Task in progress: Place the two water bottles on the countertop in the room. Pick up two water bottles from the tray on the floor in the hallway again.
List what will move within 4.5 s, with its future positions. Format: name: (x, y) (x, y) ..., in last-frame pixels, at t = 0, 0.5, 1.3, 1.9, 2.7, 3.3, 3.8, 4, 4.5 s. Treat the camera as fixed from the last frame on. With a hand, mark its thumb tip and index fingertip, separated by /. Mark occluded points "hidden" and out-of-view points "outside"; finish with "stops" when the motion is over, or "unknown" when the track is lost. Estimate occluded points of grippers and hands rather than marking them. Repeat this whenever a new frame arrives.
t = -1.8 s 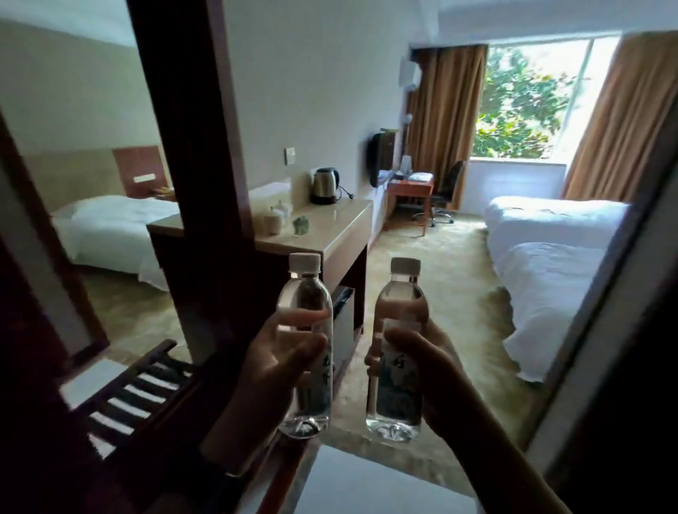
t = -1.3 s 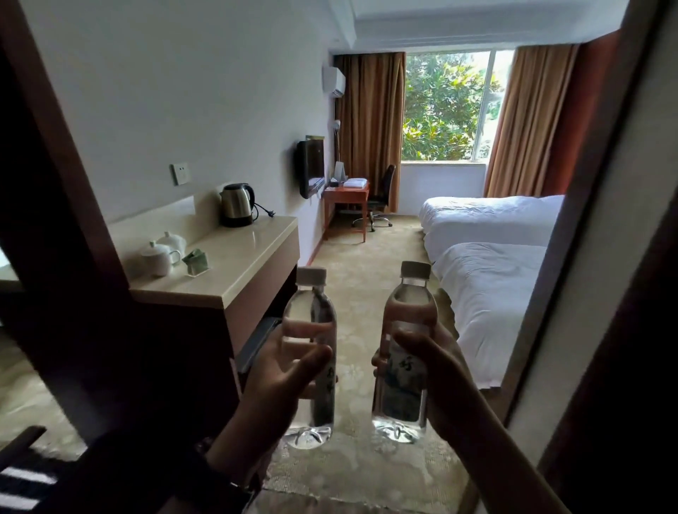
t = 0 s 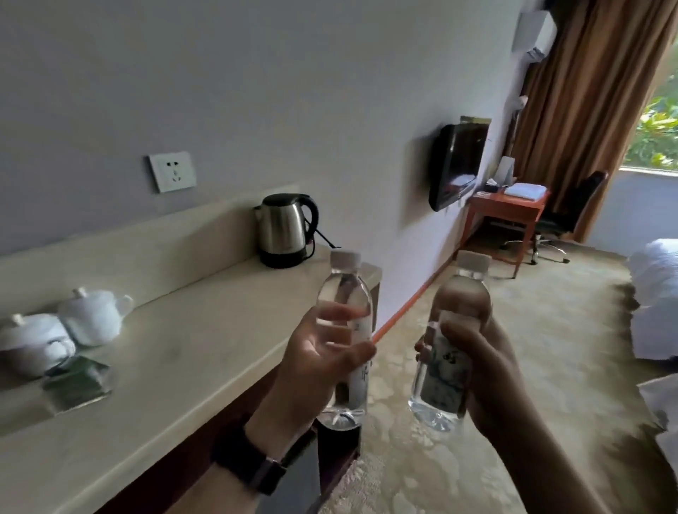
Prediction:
clear water bottle with white cap: (343, 341) (225, 276) (222, 306) (183, 274) (184, 262) hidden hidden hidden hidden
clear water bottle with white cap: (452, 342) (284, 263) (260, 282) (224, 255) (207, 252) hidden hidden hidden hidden
left hand: (375, 348)/(359, 315) (251, 281)/(232, 266) (250, 311)/(217, 307) (204, 293)/(185, 281) (200, 281)/(180, 272) outside unknown
right hand: (442, 330)/(438, 310) (275, 264)/(274, 254) (254, 297)/(252, 277) (227, 275)/(228, 261) (213, 272)/(213, 259) outside unknown

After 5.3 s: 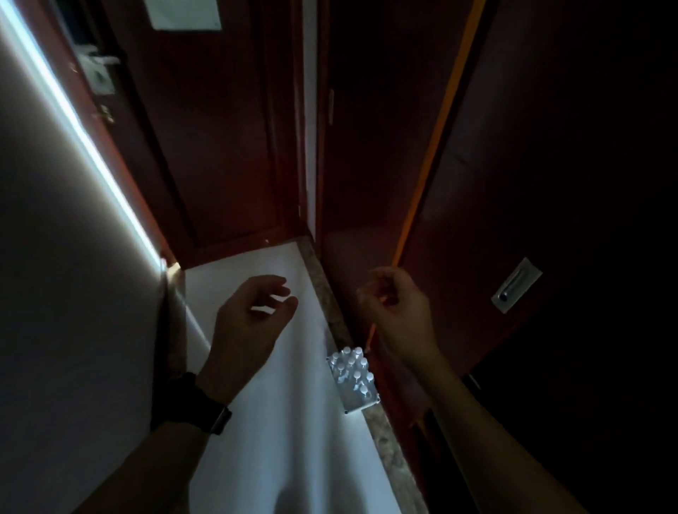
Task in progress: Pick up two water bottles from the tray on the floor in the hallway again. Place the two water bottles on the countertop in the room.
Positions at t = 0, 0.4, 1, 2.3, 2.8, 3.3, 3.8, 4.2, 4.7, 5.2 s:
clear water bottle with white cap: hidden (342, 366) (342, 366) (359, 260) (389, 170) (506, 303) hidden hidden hidden hidden
clear water bottle with white cap: hidden (363, 387) (363, 387) (380, 260) (416, 190) (535, 422) hidden hidden hidden hidden
left hand: (292, 300)/(288, 282) (324, 287)/(323, 278) (343, 367)/(339, 358) (364, 269)/(363, 257) (400, 169)/(410, 164) (516, 308)/(580, 350) unknown
right hand: (359, 293)/(369, 275) (368, 280)/(374, 276) (356, 382)/(367, 377) (376, 262)/(382, 257) (415, 174)/(424, 181) (553, 389)/(606, 430) unknown

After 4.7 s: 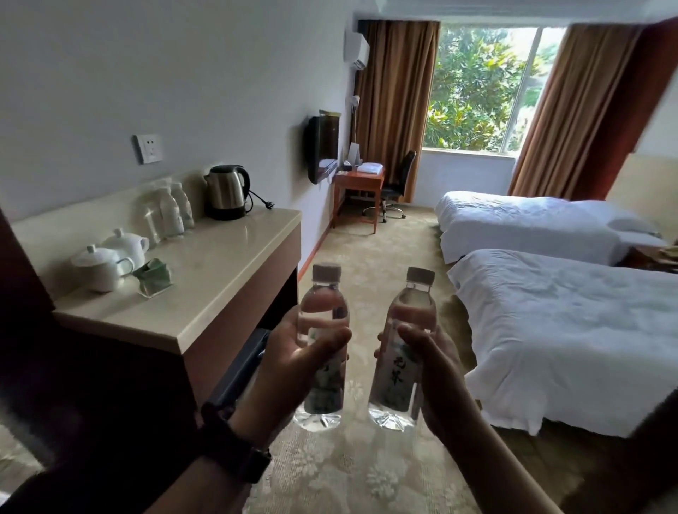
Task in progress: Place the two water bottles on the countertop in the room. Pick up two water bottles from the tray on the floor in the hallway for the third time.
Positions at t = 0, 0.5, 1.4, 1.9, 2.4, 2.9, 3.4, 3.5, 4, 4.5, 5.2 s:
clear water bottle with white cap: (321, 349) (370, 234) (261, 205) (236, 220) (202, 227) (153, 223) (151, 223) (152, 222) hidden hidden hidden
clear water bottle with white cap: (404, 350) (408, 240) (283, 204) (248, 216) (223, 214) (190, 206) (189, 206) (190, 205) hidden hidden hidden
left hand: (345, 334)/(337, 314) (380, 228)/(375, 225) (271, 203)/(255, 201) (245, 220)/(226, 220) (220, 237)/(204, 235) (176, 234)/(159, 235) (174, 234)/(153, 236) (180, 231)/(150, 237) (242, 261)/(242, 255) (343, 391)/(346, 388) unknown
right hand: (396, 330)/(391, 317) (406, 227)/(400, 228) (279, 201)/(272, 198) (249, 216)/(242, 211) (231, 225)/(227, 213) (198, 216)/(195, 209) (196, 217)/(194, 209) (199, 217)/(198, 212) (232, 258)/(229, 254) (280, 364)/(268, 367) unknown

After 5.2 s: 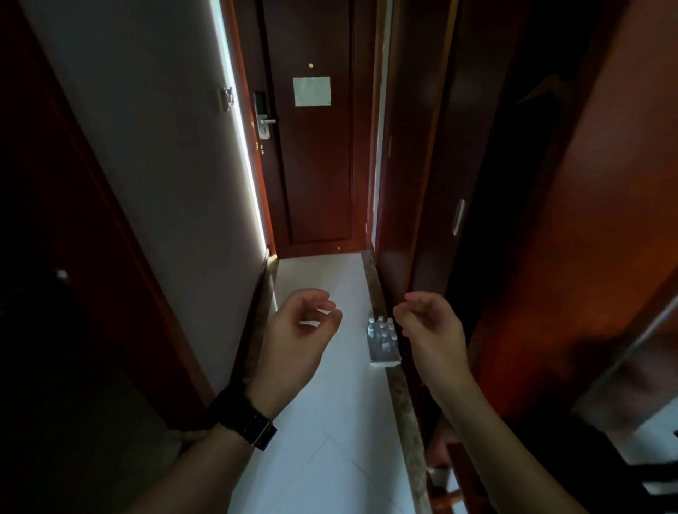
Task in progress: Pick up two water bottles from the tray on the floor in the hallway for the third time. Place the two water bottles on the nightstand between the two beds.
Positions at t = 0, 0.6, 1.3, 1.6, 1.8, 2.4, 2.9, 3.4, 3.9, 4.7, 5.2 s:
clear water bottle with white cap: hidden hidden (371, 318) (371, 318) (371, 318) (371, 325) (376, 283) (396, 154) (402, 119) (282, 195) (329, 381)
clear water bottle with white cap: hidden hidden (383, 330) (383, 330) (383, 330) (381, 340) (388, 293) (411, 163) (411, 126) (222, 207) (162, 437)
left hand: (339, 312)/(332, 300) (317, 205)/(315, 196) (362, 201)/(362, 199) (372, 232)/(371, 232) (375, 264)/(376, 262) (372, 332)/(373, 325) (377, 290)/(378, 284) (399, 163)/(403, 155) (404, 120)/(415, 123) (267, 185)/(274, 212) (299, 371)/(320, 464)
right hand: (395, 308)/(402, 297) (350, 198)/(353, 195) (386, 206)/(387, 208) (391, 243)/(392, 242) (387, 279)/(389, 277) (376, 336)/(387, 338) (381, 292)/(392, 293) (405, 163)/(413, 161) (408, 118)/(419, 123) (235, 189)/(224, 197) (178, 396)/(152, 490)

